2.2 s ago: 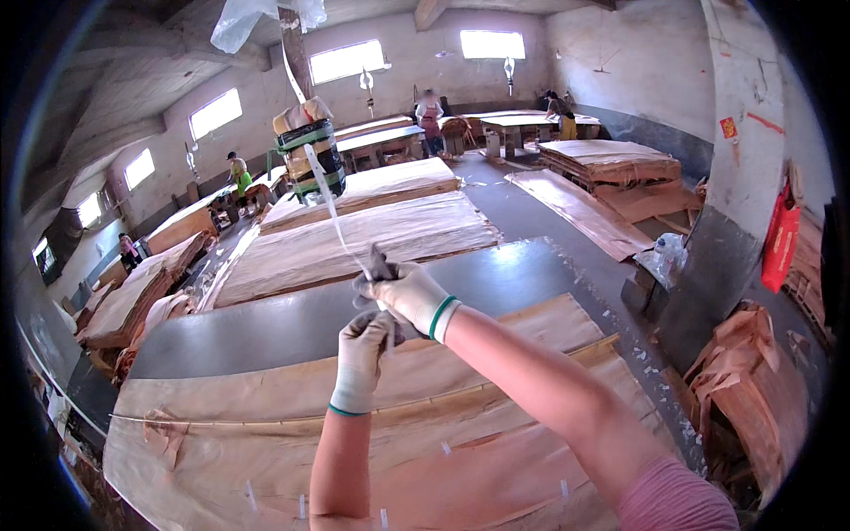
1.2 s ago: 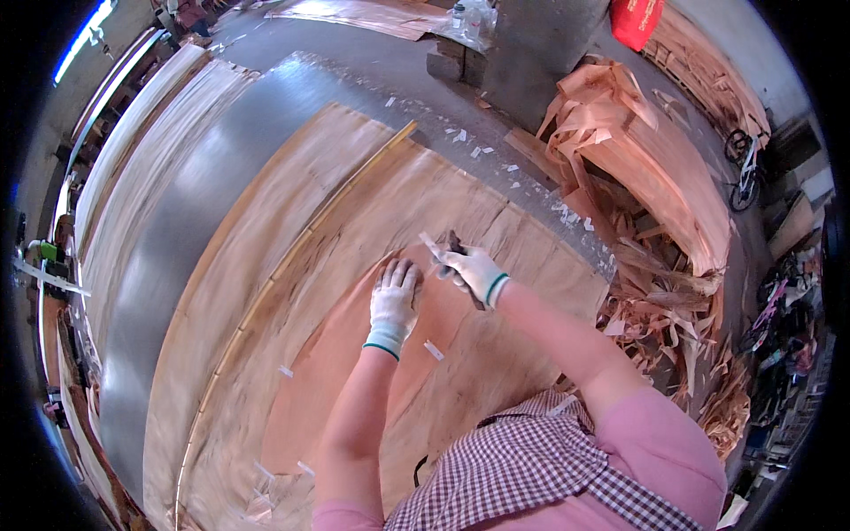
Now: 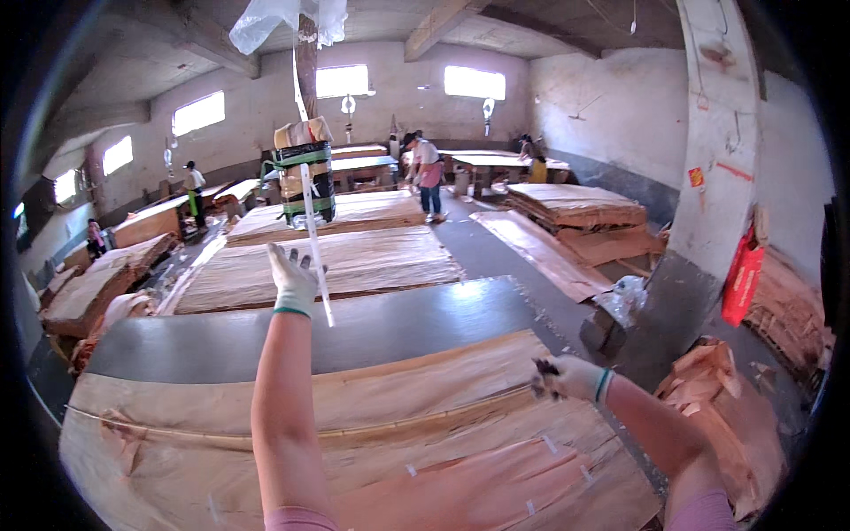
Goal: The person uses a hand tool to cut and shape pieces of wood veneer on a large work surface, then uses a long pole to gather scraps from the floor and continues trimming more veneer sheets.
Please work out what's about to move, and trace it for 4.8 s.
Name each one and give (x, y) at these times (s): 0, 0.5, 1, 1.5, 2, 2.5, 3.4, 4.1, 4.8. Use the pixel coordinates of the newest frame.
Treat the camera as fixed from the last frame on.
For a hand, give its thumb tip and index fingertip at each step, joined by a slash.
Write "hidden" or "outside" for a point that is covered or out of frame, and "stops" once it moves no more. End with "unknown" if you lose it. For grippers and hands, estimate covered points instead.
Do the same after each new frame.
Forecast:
small dark veneer knife: (546, 368) (396, 118) (330, 88) (332, 110) (279, 112) (385, 260) (542, 451) (680, 509) (660, 427)
tape dispenser jar with green and black wrapping: (304, 175) (309, 177) (309, 179) (313, 186) (328, 181) (333, 183) (318, 174) stops
left hand: (267, 246)/(282, 244) (272, 233)/(306, 209) (263, 244)/(313, 218) (267, 246)/(318, 220) (276, 241)/(319, 215) (284, 240)/(322, 216) (335, 376)/(348, 364) (595, 490)/(583, 474) (603, 495)/(590, 480)
right hand: (536, 379)/(537, 387) (386, 145)/(393, 118) (329, 119)/(337, 107) (346, 143)/(348, 142) (275, 123)/(293, 114) (266, 129)/(293, 116) (527, 462)/(527, 469) (677, 512)/(669, 516) (660, 430)/(654, 433)

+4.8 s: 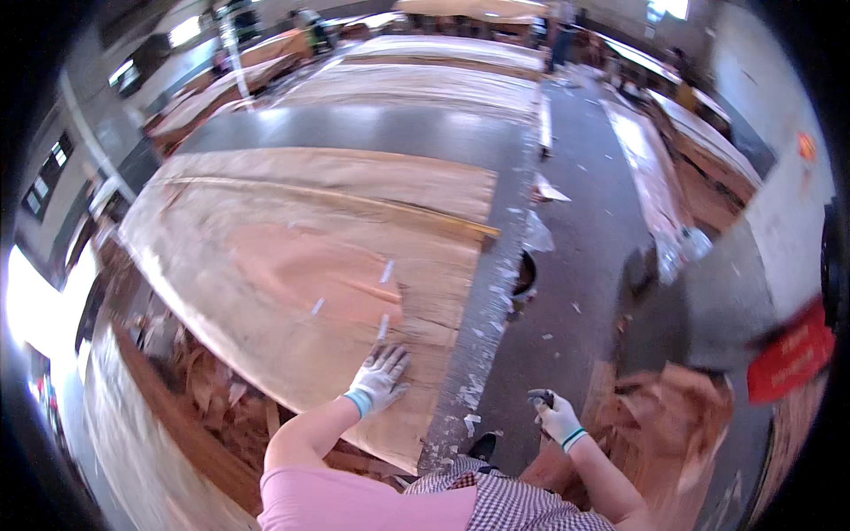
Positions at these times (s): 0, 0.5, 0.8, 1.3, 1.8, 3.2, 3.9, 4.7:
small dark veneer knife: (542, 397) (497, 281) (471, 222) (591, 210) (584, 216) (488, 357) outside hidden
large patched veneer sheet: (319, 252) (319, 252) (319, 252) (319, 252) (299, 265) (226, 339) (225, 466) (184, 514)
long bamboo pole: (325, 195) (325, 195) (308, 204) (420, 167) (419, 159) hidden hidden (171, 477)
left hand: (406, 386)/(407, 355) (447, 372)/(444, 352) (498, 309)/(496, 291) (492, 191)/(461, 182) (467, 189)/(464, 191) (371, 354)/(347, 353) outside unknown
right hand: (536, 400)/(531, 395) (479, 245)/(473, 231) (479, 230)/(477, 226) (589, 217)/(587, 213) (582, 221)/(581, 219) (497, 377)/(501, 381) outside (366, 472)/(356, 477)

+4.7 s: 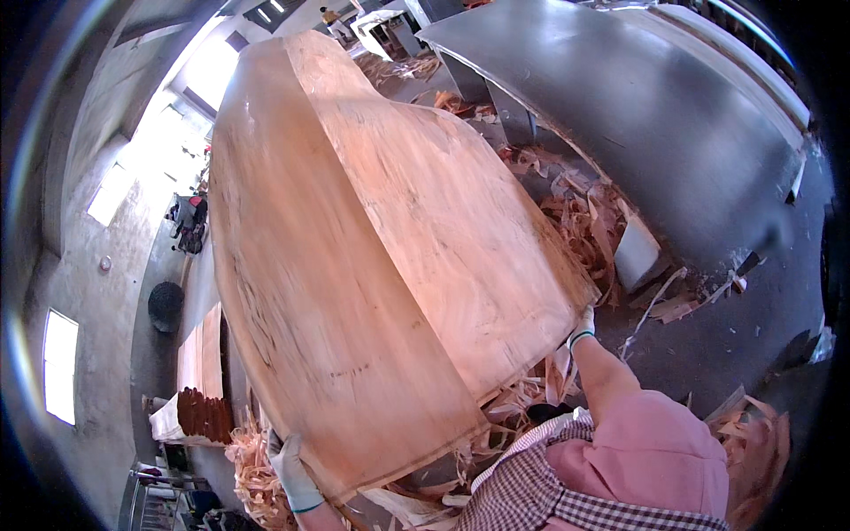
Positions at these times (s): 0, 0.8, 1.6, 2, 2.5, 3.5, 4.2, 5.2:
small dark veneer knife: hidden (479, 352) (473, 370) (459, 356) (456, 376) (450, 416) (364, 434) (341, 410)
large patched veneer sheet: (372, 239) (334, 258) (346, 270) (339, 264) (357, 291) (335, 317) (314, 307) (344, 301)
long bamboo pole: (365, 219) hidden hidden hidden hidden hidden hidden (295, 336)
left hand: (298, 437)/(285, 417) (279, 390)/(275, 378) (304, 396)/(301, 397) (287, 377)/(285, 377) (286, 387)/(286, 385) (336, 401)/(314, 387) (234, 414)/(234, 411) (346, 460)/(355, 453)
right hand: (587, 304)/(572, 305) (465, 355)/(469, 349) (462, 370)/(466, 369) (450, 353)/(455, 354) (454, 364)/(461, 366) (452, 401)/(453, 412) (357, 436)/(361, 439) (331, 413)/(339, 411)

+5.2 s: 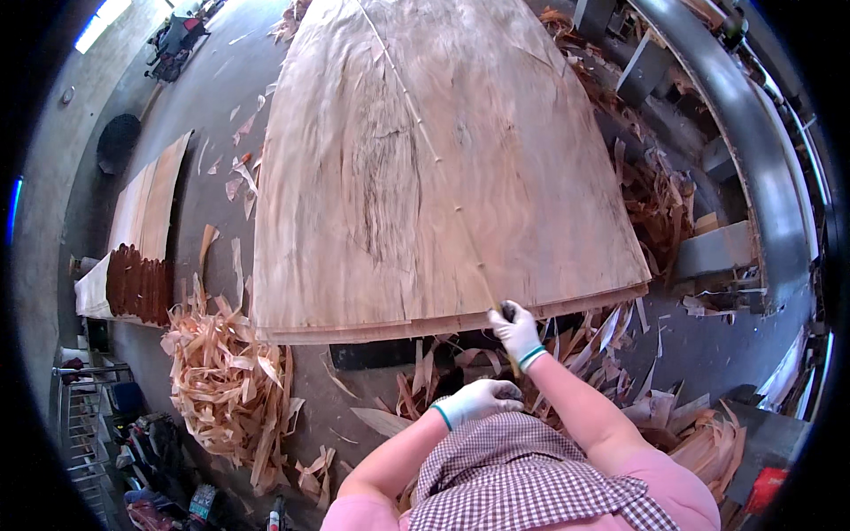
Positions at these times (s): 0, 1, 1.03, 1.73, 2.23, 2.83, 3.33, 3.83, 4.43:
small dark veneer knife: (509, 313) (525, 292) (525, 292) (517, 285) (584, 387) (636, 426) (717, 363) (737, 237) (700, 173)
large patched veneer sheet: (432, 153) (432, 153) (432, 153) (432, 153) (432, 153) (432, 153) (468, 128) (476, 106) (430, 89)
long bamboo pole: (441, 173) (491, 134) (490, 135) (477, 101) (556, 141) (633, 228) (685, 187) (694, 125) (597, 65)
cracked pale veneer piece: (385, 192) (383, 178) (379, 178) (278, 188) hidden hidden hidden hidden hidden
left hand: (511, 394)/(508, 380) (366, 208)/(367, 207) (362, 207)/(364, 205) (260, 269)/(269, 265) (399, 409)/(399, 411) (482, 399)/(476, 404) (625, 270)/(622, 280) (628, 264)/(629, 263) (557, 111)/(557, 110)
right hand: (490, 317)/(493, 314) (518, 294)/(527, 294) (518, 294)/(528, 294) (513, 290)/(522, 292) (576, 390)/(581, 388) (633, 426)/(632, 425) (714, 357)/(712, 359) (734, 233)/(731, 243) (693, 171)/(696, 178)

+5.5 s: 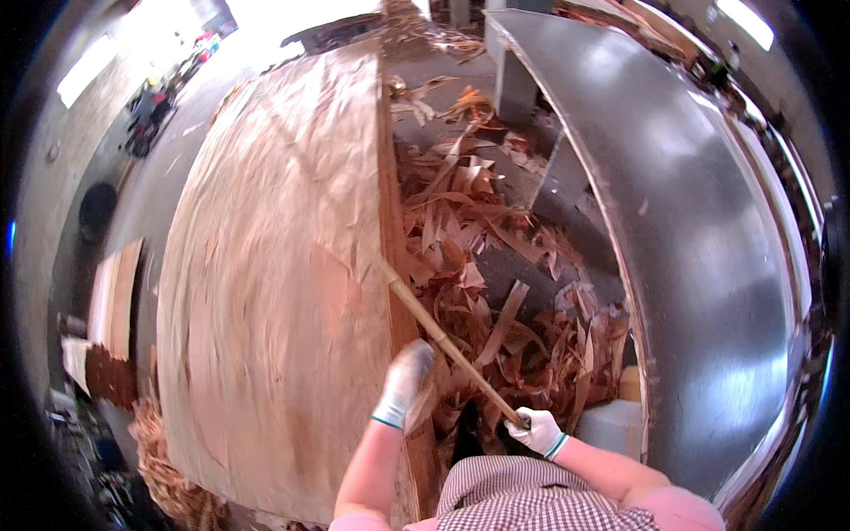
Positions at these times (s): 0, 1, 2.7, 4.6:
small dark veneer knife: (523, 422) (421, 324) (390, 508) outside
long bamboo pole: (392, 279) (417, 316) outside outside
heap of veneer scraps: (511, 312) (511, 312) (592, 502) outside
left hand: (422, 364)/(428, 354) outside/(303, 510) unknown
right hand: (509, 426)/(514, 425) (404, 260)/(395, 273) (388, 468)/(375, 482) outside

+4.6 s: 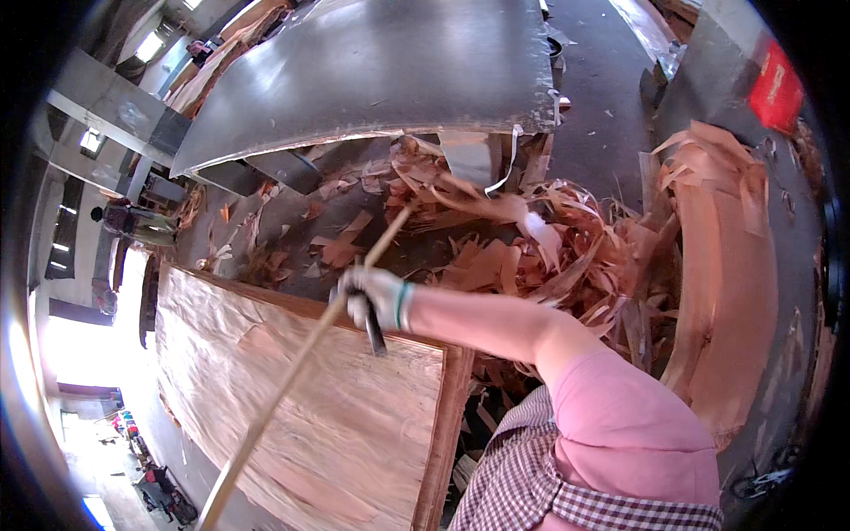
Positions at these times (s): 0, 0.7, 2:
small dark veneer knife: (373, 328) (394, 302) (573, 431)
long bamboo pole: (325, 323) (378, 306) (573, 404)
heap of veneer scraps: (531, 246) (554, 256) (634, 384)
right hand: (344, 281)/(343, 294) (374, 267)/(375, 275) (609, 386)/(601, 394)

